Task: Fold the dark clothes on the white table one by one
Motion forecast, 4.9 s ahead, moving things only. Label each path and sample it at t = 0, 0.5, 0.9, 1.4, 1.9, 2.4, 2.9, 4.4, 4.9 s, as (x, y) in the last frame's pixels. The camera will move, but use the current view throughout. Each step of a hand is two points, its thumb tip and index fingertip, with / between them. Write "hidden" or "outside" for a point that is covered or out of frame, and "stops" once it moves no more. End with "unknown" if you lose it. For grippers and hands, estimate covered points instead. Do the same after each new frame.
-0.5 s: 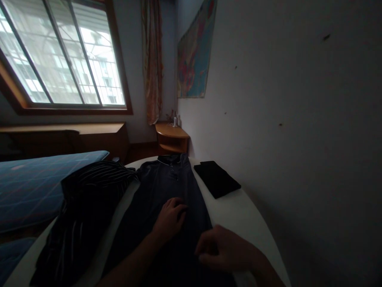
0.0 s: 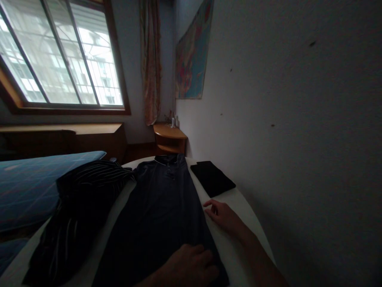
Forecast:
navy polo shirt: (162, 215) (162, 215) (162, 217) (164, 221) (163, 214) (163, 211) (164, 211) (165, 208) (164, 215)
left hand: outside/(209, 276) outside (201, 286)/(214, 255) outside/(224, 284) (192, 268)/(203, 247) (191, 259)/(203, 246) (191, 259)/(204, 245) (192, 254)/(202, 242) (194, 267)/(206, 247)
right hand: (205, 209)/(204, 208) (197, 212)/(193, 200) (195, 216)/(188, 207) (192, 210)/(193, 212) (177, 182)/(178, 179) (177, 177)/(179, 178) (169, 186)/(176, 175) (173, 168)/(182, 164) (174, 182)/(180, 174)

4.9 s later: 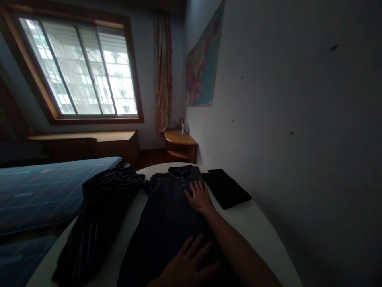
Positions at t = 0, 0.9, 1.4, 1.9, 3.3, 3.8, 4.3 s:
left hand: (207, 286)/(220, 266) (158, 196)/(156, 189) (158, 190)/(154, 188) (152, 175)/(154, 173) (147, 203)/(150, 198) (151, 207)/(152, 198) (152, 207)/(153, 198)

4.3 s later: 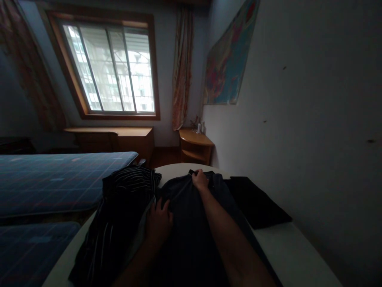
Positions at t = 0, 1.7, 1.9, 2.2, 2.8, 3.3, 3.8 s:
left hand: (168, 211)/(169, 201) (167, 209)/(172, 202) (172, 210)/(172, 203) (170, 217)/(175, 207) (159, 216)/(167, 215) (159, 216)/(163, 218) (163, 222)/(173, 218)
right hand: (194, 174)/(195, 173) (174, 186)/(178, 184) (170, 183)/(175, 180) (175, 180)/(171, 176) (176, 181)/(171, 180) (171, 180)/(167, 179) (174, 178)/(170, 177)

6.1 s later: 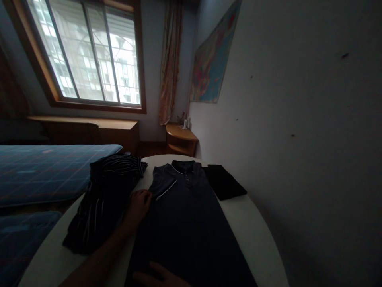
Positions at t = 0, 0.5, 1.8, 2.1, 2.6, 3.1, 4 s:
navy polo shirt: (181, 220) (182, 219) (180, 211) (181, 210) (186, 210) (189, 211) (192, 216)
left hand: (150, 195)/(152, 196) (145, 194)/(147, 195) (151, 197)/(158, 198) (154, 197)/(160, 198) (162, 208)/(167, 203) (172, 218)/(177, 219) (171, 214)/(179, 206)

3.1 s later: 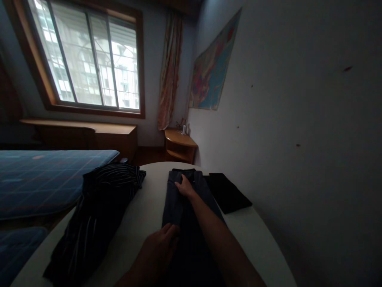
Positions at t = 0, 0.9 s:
left hand: (173, 237)/(179, 238) (171, 232)/(180, 221)
right hand: (176, 182)/(181, 174) (190, 202)/(190, 198)

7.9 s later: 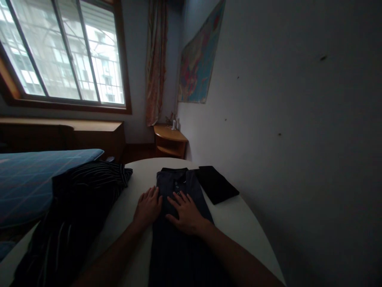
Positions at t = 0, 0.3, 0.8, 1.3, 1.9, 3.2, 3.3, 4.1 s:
left hand: (160, 197)/(159, 188) (161, 196)/(160, 186) (178, 216)/(186, 204) (178, 216)/(190, 209) (177, 216)/(191, 208) (181, 220)/(192, 208) (181, 219)/(190, 203) (170, 193)/(169, 183)
right hand: (164, 216)/(166, 197) (178, 199)/(176, 193) (189, 186)/(188, 180) (186, 183)/(186, 178) (186, 184)/(184, 179) (179, 183)/(183, 176) (184, 191)/(185, 183) (175, 207)/(177, 191)

